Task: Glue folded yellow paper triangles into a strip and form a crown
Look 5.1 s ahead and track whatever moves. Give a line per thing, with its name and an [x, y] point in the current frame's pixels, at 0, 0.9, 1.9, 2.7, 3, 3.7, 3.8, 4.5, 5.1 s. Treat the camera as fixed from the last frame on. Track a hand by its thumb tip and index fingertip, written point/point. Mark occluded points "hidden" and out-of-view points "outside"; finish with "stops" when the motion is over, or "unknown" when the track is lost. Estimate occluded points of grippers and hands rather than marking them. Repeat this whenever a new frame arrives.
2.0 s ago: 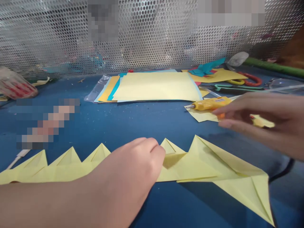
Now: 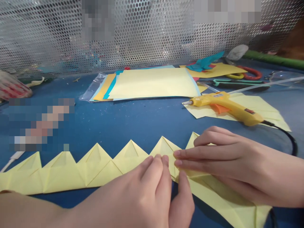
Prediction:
long strip of yellow paper triangles: [90, 169] [90, 170] [89, 157] [88, 157] [88, 157] stops
single folded yellow paper piece: [221, 194] [218, 196] [203, 158] [204, 164] [204, 165] [204, 165] [204, 165] [204, 166] [202, 158]
left hand: [161, 187]/[181, 177] [163, 175]/[171, 173] [162, 174]/[169, 174] [163, 172]/[166, 178] [164, 172]/[175, 174] [163, 178]/[172, 175] [167, 180]/[172, 178] [147, 185]/[178, 179] [155, 173]/[178, 179]
right hand: [206, 166]/[177, 168] [210, 171]/[177, 171] [223, 173]/[214, 183] [199, 154]/[194, 160] [202, 156]/[194, 167] [203, 153]/[192, 166] [203, 154]/[191, 166] [204, 152]/[195, 168] [200, 162]/[186, 157]

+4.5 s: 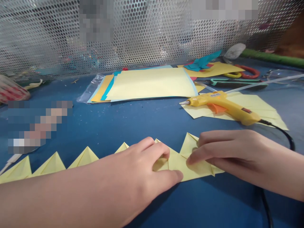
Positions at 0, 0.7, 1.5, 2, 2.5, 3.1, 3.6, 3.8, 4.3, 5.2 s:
long strip of yellow paper triangles: [84, 160] [86, 160] [83, 157] [85, 156] [82, 156] [78, 156] [78, 156] [75, 158] [70, 151] [84, 158]
single folded yellow paper piece: [201, 167] [199, 159] hidden hidden [247, 126] [210, 138] [213, 131] [231, 127] [199, 157] [193, 166]
left hand: [143, 187]/[174, 180] [151, 175]/[174, 180] [154, 170]/[164, 160] [150, 163]/[163, 152] [154, 168]/[169, 160] [156, 167]/[162, 160] [157, 163]/[160, 165] [157, 154]/[155, 167] [152, 135]/[146, 151] [167, 158]/[181, 160]
right hand: [200, 153]/[191, 169] [195, 163]/[182, 158] unknown

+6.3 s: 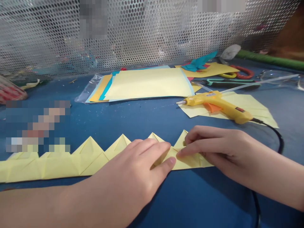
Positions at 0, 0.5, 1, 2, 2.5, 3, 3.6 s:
single folded yellow paper piece: [192, 160] [192, 160] [193, 155] [211, 169] stops
yellow hot glue gun: [219, 103] [219, 103] [219, 103] [218, 103] [216, 95] [216, 92] [224, 97]
left hand: [156, 164]/[175, 159] [162, 179]/[173, 162] [184, 212]/[174, 158] [146, 169]/[163, 177] [169, 188]/[171, 173] [186, 218]/[181, 168] [159, 194]/[182, 166]
right hand: [196, 143]/[176, 159] [197, 144]/[179, 158] [189, 159]/[170, 146] [211, 118]/[239, 116] [209, 100]/[220, 105] [206, 106]/[218, 106] [209, 109]/[231, 106]

